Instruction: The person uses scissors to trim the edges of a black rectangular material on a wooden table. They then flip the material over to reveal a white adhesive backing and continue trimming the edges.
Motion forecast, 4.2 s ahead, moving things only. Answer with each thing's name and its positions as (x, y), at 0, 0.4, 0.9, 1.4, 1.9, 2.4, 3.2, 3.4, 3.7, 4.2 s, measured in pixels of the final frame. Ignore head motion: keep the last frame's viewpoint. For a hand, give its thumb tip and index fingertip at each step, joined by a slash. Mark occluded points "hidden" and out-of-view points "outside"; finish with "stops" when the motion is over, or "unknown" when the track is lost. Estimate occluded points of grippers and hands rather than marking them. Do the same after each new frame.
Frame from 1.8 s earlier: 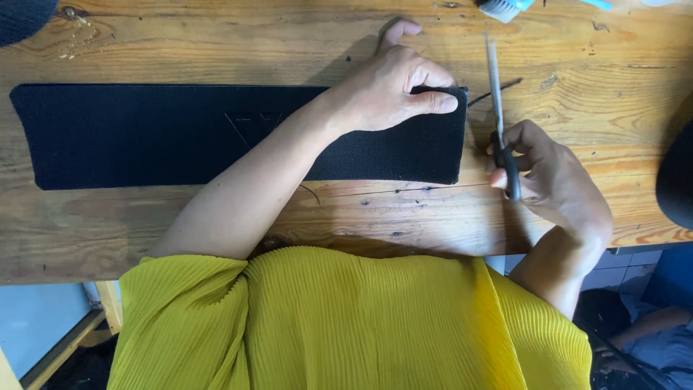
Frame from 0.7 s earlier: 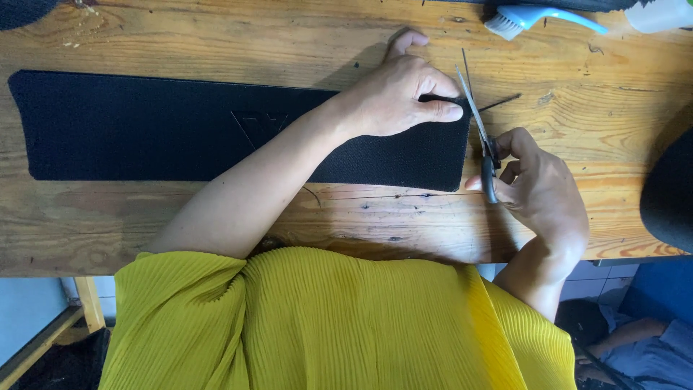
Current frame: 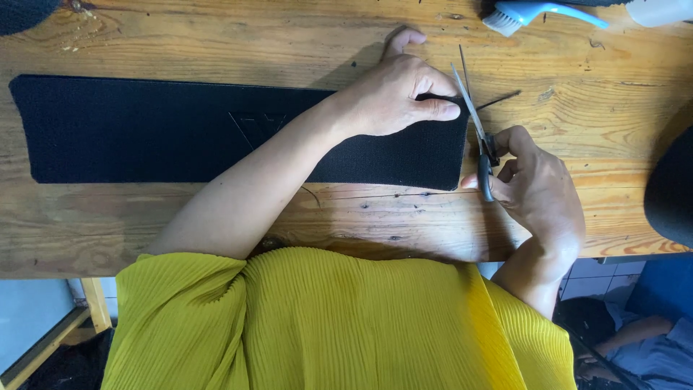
left hand: (461, 114)/(460, 123) (464, 117)/(429, 122) (465, 116)/(423, 114) (466, 116)/(420, 106) (464, 122)/(418, 115) (461, 124)/(429, 123) (460, 130)/(423, 124) stops
right hand: (460, 181)/(496, 156) (459, 178)/(495, 156) (458, 184)/(493, 162) (461, 182)/(499, 162) (474, 182)/(513, 163) (476, 183)/(515, 164) (483, 194)/(507, 176) (486, 191)/(512, 176) (493, 185)/(510, 182) (482, 197)/(501, 177)

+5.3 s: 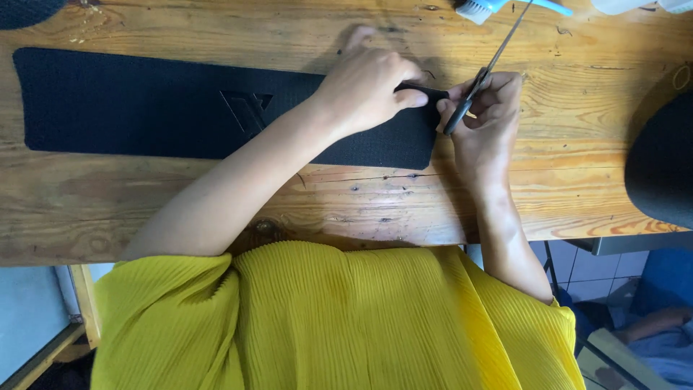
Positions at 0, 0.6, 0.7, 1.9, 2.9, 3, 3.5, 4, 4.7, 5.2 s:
black rectangular strip with embossed logo: (240, 112) (225, 108) (226, 107) (229, 107) (230, 106) (230, 107) (229, 107) (229, 105) (237, 104) (237, 103)
black-handled scissors: (487, 69) (458, 124) (452, 128) (443, 122) (447, 123) (445, 123) (452, 124) (454, 130) (476, 118) (449, 128)
left hand: (427, 104)/(420, 87) (413, 103)/(408, 89) (412, 103)/(407, 90) (414, 104)/(410, 96) (416, 105)/(410, 95) (416, 107)/(410, 95) (415, 103)/(411, 98) (415, 108)/(409, 95) (414, 110)/(413, 98) (416, 109)/(413, 100)
right hand: (442, 102)/(476, 90) (446, 173)/(461, 148) (445, 187)/(454, 157) (443, 170)/(456, 158) (451, 174)/(473, 157) (452, 174)/(472, 158) (457, 171)/(473, 161) (454, 175)/(457, 158) (464, 161)/(472, 141) (458, 174)/(461, 167)

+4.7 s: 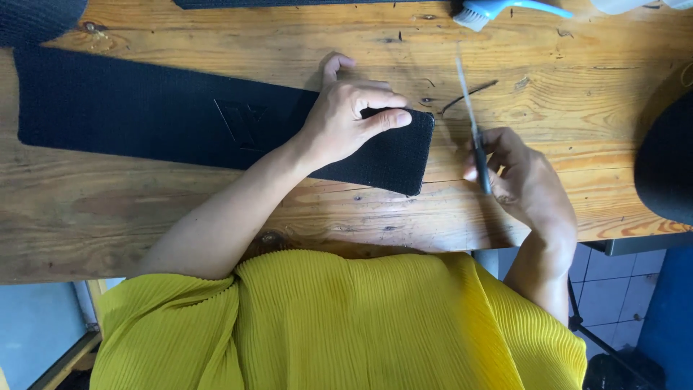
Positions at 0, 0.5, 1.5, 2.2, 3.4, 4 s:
black-handled scissors: (473, 126) (446, 136) (446, 137) (447, 136) (452, 140) (446, 135)
right hand: (462, 169)/(470, 149) (457, 182)/(460, 174) (444, 190)/(469, 163) (456, 186)/(485, 165) (458, 191)/(472, 174) (454, 186)/(474, 173)

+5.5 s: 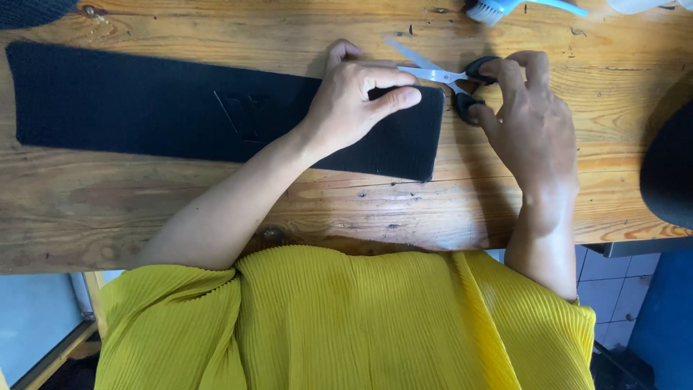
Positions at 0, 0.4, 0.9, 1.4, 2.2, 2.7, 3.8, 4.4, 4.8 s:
black rectangular strip with embossed logo: (236, 115) (219, 115) (216, 115) (216, 118) (222, 117) (265, 122) (393, 110) (395, 96) (400, 91)
black-handled scissors: (448, 78) (597, 175) stops
left hand: (420, 95)/(421, 88) (404, 61)/(401, 58) (400, 53)/(393, 45) (396, 51)/(392, 45) (403, 63)/(401, 49) (388, 80)/(387, 54) (204, 136)/(221, 95) (207, 115)/(211, 86) (195, 101)/(185, 81)
right hand: (477, 111)/(490, 73) (428, 114)/(435, 139) (415, 121)/(423, 135) (417, 122)/(427, 130) (416, 92)/(422, 86) (452, 69)/(455, 76) (575, 41)/(578, 58) (580, 32)/(582, 47) (590, 38)/(595, 56)

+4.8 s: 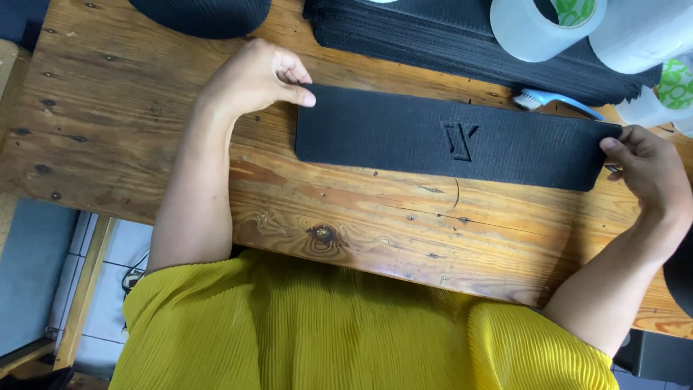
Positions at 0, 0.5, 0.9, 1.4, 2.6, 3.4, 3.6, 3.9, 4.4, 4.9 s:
black rectangular strip with embossed logo: (457, 141) (461, 125) (441, 126) (439, 131) (452, 136) (445, 135) (450, 140) (452, 138) (452, 127) (449, 123)
left hand: (312, 105)/(311, 91) (312, 60)/(308, 59) (304, 58)/(303, 53) (302, 69)/(301, 64) (302, 79)/(303, 71) (303, 71)/(306, 69) (312, 94)/(318, 67) (313, 96)/(319, 69) (310, 79)/(305, 70) (305, 62)/(301, 57)
right hand: (606, 139)/(611, 153) (615, 139)/(623, 150) (593, 146)/(601, 157) (587, 145)/(598, 162) (600, 147)/(610, 161) (590, 149)/(601, 162) (592, 150)/(606, 164) (594, 149)/(609, 162) (597, 144)/(615, 162) (592, 149)/(608, 163)

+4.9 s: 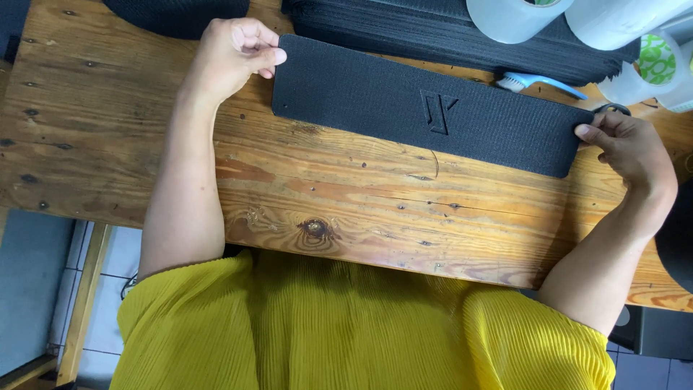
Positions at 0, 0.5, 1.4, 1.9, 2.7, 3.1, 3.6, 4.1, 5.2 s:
black rectangular strip with embossed logo: (433, 109) (435, 111) (434, 109) (438, 107) (441, 103) (441, 99) (428, 89) (420, 92) (419, 93)
left hand: (285, 56)/(281, 51) (287, 58)/(282, 50) (288, 58)/(282, 50) (291, 73)/(309, 57) (288, 86)/(306, 49) (289, 83)/(292, 54) (276, 65)/(273, 44) (274, 64)/(268, 48) (272, 67)/(265, 53)
right hand: (578, 128)/(594, 140) (580, 127)/(594, 141) (578, 123)/(590, 138) (583, 121)/(594, 135) (586, 120)/(599, 134) (588, 120)/(598, 138) (586, 118)/(598, 132) (569, 120)/(579, 132) (573, 118)/(573, 128)

